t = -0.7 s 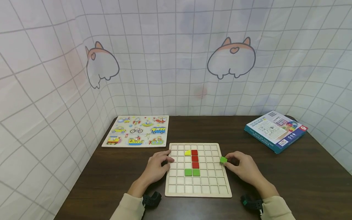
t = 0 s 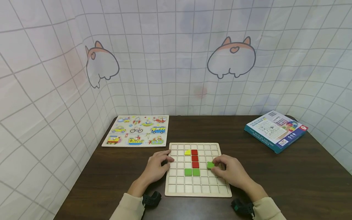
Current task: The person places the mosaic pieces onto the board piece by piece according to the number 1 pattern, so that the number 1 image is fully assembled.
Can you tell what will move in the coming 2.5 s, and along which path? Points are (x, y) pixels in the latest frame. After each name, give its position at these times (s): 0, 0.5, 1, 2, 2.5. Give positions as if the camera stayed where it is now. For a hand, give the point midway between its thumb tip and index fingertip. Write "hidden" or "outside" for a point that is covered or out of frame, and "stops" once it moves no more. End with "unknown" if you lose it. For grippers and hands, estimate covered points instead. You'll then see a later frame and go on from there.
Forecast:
green square mosaic tile: (211, 166) (206, 168) (205, 170) (204, 172) hidden
right hand: (210, 164) (206, 167) (204, 169) (204, 170) unknown

